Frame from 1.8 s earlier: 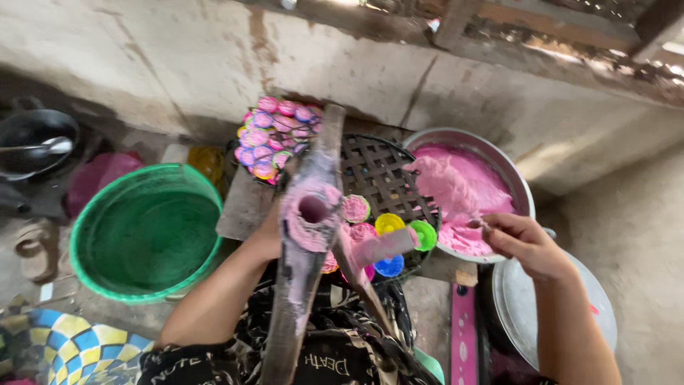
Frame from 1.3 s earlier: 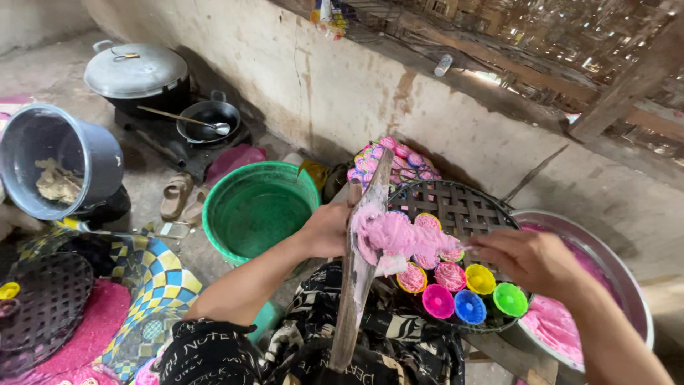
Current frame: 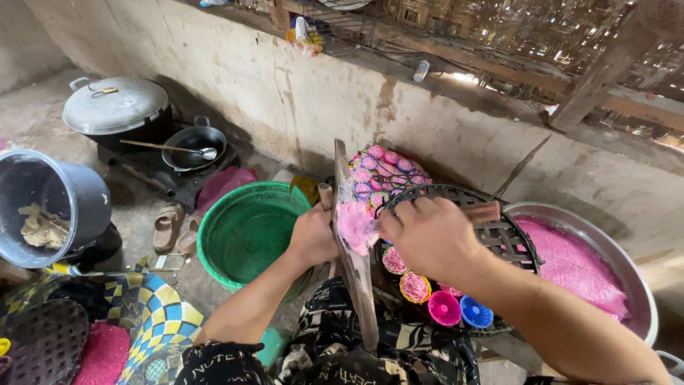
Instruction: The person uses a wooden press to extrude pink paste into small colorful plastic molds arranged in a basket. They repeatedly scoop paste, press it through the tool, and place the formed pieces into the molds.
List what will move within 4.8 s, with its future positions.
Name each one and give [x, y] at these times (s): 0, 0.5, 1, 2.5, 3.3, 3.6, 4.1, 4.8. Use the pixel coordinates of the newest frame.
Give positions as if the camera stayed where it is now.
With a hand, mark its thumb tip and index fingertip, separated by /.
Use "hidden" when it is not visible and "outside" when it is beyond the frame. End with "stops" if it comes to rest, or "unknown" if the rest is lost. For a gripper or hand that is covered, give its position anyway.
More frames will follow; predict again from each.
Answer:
wooden press bar with metal barrel: [351, 228] [339, 219] [342, 220] [332, 214] [302, 209] [349, 187] [442, 280] [444, 284]
wooden press bar with plunger: [330, 230] [327, 233] [332, 245] [359, 265] [346, 271] [427, 254] [547, 302] [477, 277]
wooden-handled paste spatula: [427, 217] [449, 202] [427, 216] [407, 234] [584, 298] [581, 316] [576, 347] [576, 347]
left hand: [350, 237]/[343, 221] [339, 222]/[328, 212] [340, 223]/[326, 212] [338, 218]/[341, 209] [326, 231]/[330, 214] [385, 217]/[387, 193] [451, 301]/[473, 267] [447, 300]/[455, 276]
right hand: [388, 237]/[392, 220] [429, 207]/[432, 196] [411, 227]/[402, 216] [414, 251]/[418, 238] [580, 307]/[595, 305] [576, 322]/[540, 276] [572, 336]/[558, 269] [454, 322]/[483, 269]

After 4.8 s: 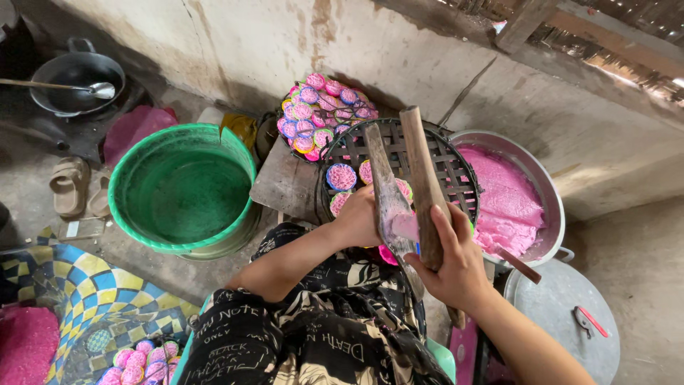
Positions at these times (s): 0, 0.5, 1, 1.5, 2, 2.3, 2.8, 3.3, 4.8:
wooden press bar with metal barrel: [395, 219] [405, 214] [453, 253] [439, 250] [445, 243] [428, 244] [421, 247] [470, 236] [456, 254]
wooden press bar with plunger: [430, 212] [448, 212] [515, 228] [480, 236] [478, 235] [459, 238] [449, 243] [504, 228] [474, 253]
left hand: [398, 234]/[405, 210] [393, 239]/[422, 185] [416, 163]/[447, 105] [363, 136]/[397, 138] [368, 131]/[398, 138] [351, 131]/[384, 142] [345, 130]/[382, 149] [398, 105]/[459, 104] [395, 142]/[432, 153]
right hand: [407, 257]/[437, 204] [481, 292]/[437, 254] [587, 287]/[484, 292] [532, 277]/[483, 280] [528, 276]/[496, 287] [507, 281]/[477, 278] [497, 295]/[470, 292] [556, 265]/[514, 282] [510, 287]/[506, 312]

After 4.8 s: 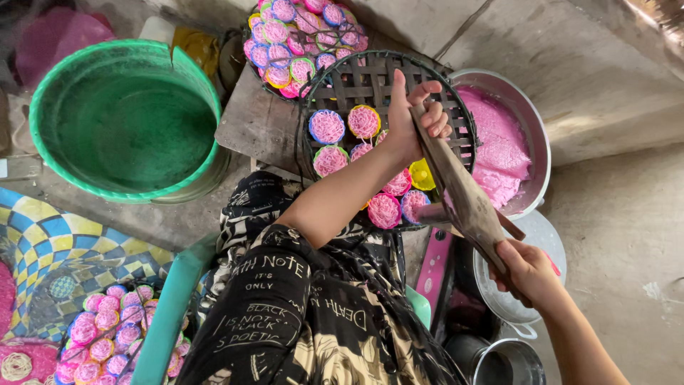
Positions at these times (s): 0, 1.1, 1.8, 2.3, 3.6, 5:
wooden press bar with metal barrel: [451, 205] [484, 205] [436, 162] [381, 105] [360, 95] [355, 106]
wooden press bar with plunger: [470, 205] [515, 191] [644, 196] [494, 141] [458, 147] [464, 160]
wooden-handled paste spatula: [504, 222] [504, 222] [504, 222] [480, 212] [475, 190] [476, 210]
left hand: [394, 72]/[438, 89] [489, 205]/[499, 184] [453, 193]/[468, 170] [412, 132]/[411, 107] [383, 129]/[383, 100] [380, 142]/[386, 112]
right hand: [501, 239]/[492, 262] [470, 136]/[491, 90] outside [471, 205]/[468, 205] [454, 187]/[459, 185] [466, 211]/[466, 205]

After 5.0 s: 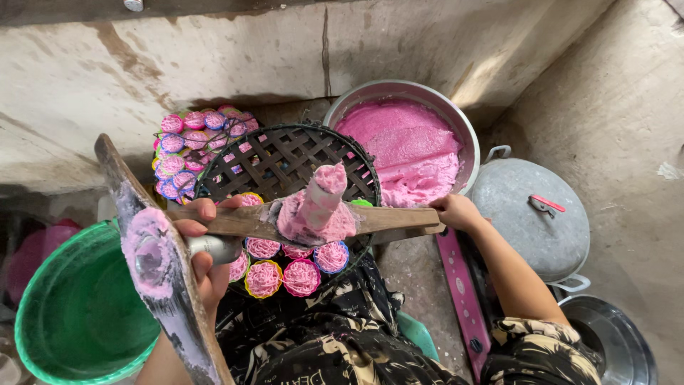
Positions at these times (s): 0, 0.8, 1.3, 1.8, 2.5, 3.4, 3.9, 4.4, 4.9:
wooden press bar with metal barrel: [153, 255] [174, 256] [162, 265] [285, 206] [429, 170] [425, 162] [410, 154] [424, 164] [415, 148]
wooden press bar with plunger: [316, 219] [328, 225] [325, 230] [372, 231] [405, 225] [403, 219] [405, 217] [402, 218] [431, 218]
wooden-handled paste spatula: [436, 207] [430, 205] [415, 207] [454, 182] [515, 169] [548, 161] [587, 130] [502, 154] [475, 164]
left hand: [207, 264]/[200, 232] [231, 261]/[219, 234] [222, 268]/[211, 241] [326, 218]/[323, 195] [426, 186]/[415, 172] [423, 180]/[411, 164] [411, 158]/[410, 145] [424, 182]/[411, 167] [414, 147]/[412, 144]
right hand: [430, 213]/[429, 205] [415, 204]/[423, 202] [400, 208]/[407, 208] [468, 187]/[458, 192] [525, 172]/[514, 155] [515, 161]/[522, 148] [556, 140]/[564, 118] [462, 165]/[469, 149] [485, 166]/[480, 163]

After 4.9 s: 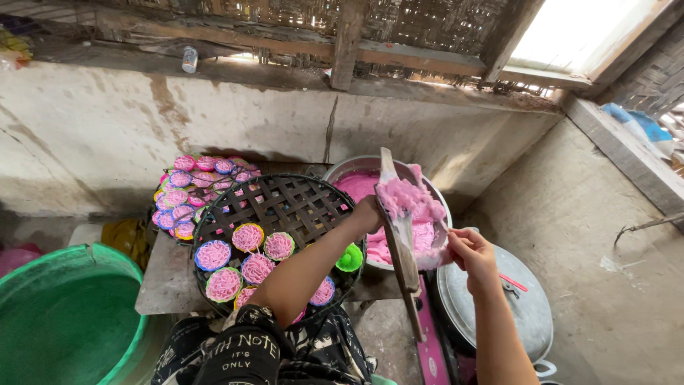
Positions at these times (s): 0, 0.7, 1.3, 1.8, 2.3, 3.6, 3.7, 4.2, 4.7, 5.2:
wooden press bar with metal barrel: [397, 214] [403, 212] [391, 213] [317, 177] [313, 234] [352, 212] [367, 212] [353, 245] stops
wooden press bar with plunger: [406, 278] [393, 263] [382, 269] [386, 249] [393, 210] [402, 200] [413, 198] [409, 219] [398, 216] [390, 220]
wooden-handled paste spatula: [445, 227] [453, 232] [443, 234] hidden hidden [351, 290] [351, 290] hidden hidden hidden
left hand: [396, 213]/[394, 210] [398, 217]/[393, 212] [386, 213]/[387, 207] [342, 196]/[350, 167] [324, 247]/[331, 221] [358, 256]/[310, 210] [356, 279]/[337, 222] [351, 298]/[416, 244] [365, 304]/[441, 262] [368, 291]/[428, 276]
right hand: [454, 234]/[450, 232] [446, 231]/[457, 228] [440, 238]/[446, 232] [413, 251]/[374, 249] [388, 244]/[402, 189] [374, 172]/[338, 152] [382, 157]/[344, 133] [363, 164]/[333, 182] [364, 164]/[327, 173] [352, 160]/[331, 180]

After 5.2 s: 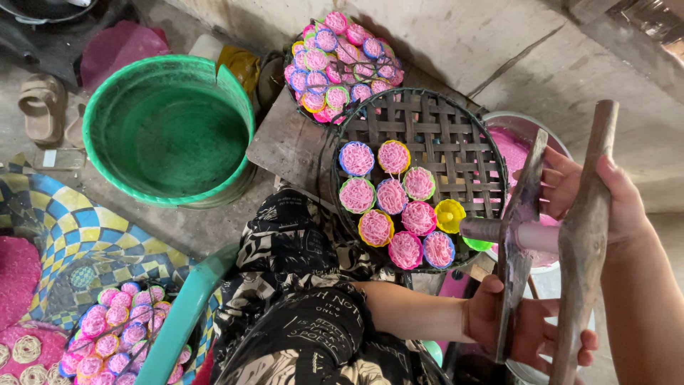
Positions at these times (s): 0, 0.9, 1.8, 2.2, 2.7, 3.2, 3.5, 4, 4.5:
wooden press bar with metal barrel: [517, 235] [508, 230] [490, 220] [496, 209] [502, 234] [503, 229] [504, 229] [566, 245] [472, 225]
wooden press bar with plunger: [584, 241] [575, 233] [540, 217] [540, 208] [539, 233] [539, 229] [540, 232] [608, 263] [510, 238]
left hand: [493, 281]/[575, 312] [501, 290]/[563, 299] [482, 281]/[528, 294] [488, 266]/[536, 273] [493, 298]/[539, 305] [502, 293]/[543, 296] [497, 295]/[543, 292] [535, 321]/[532, 278] [463, 224]/[475, 193]
right hand: [611, 158]/[527, 149] [589, 148]/[513, 155] [548, 145]/[494, 142] [550, 135]/[504, 135] [548, 162]/[519, 153] [549, 157]/[530, 149] [560, 163]/[532, 152] outside/[672, 184] [595, 194]/[572, 150]

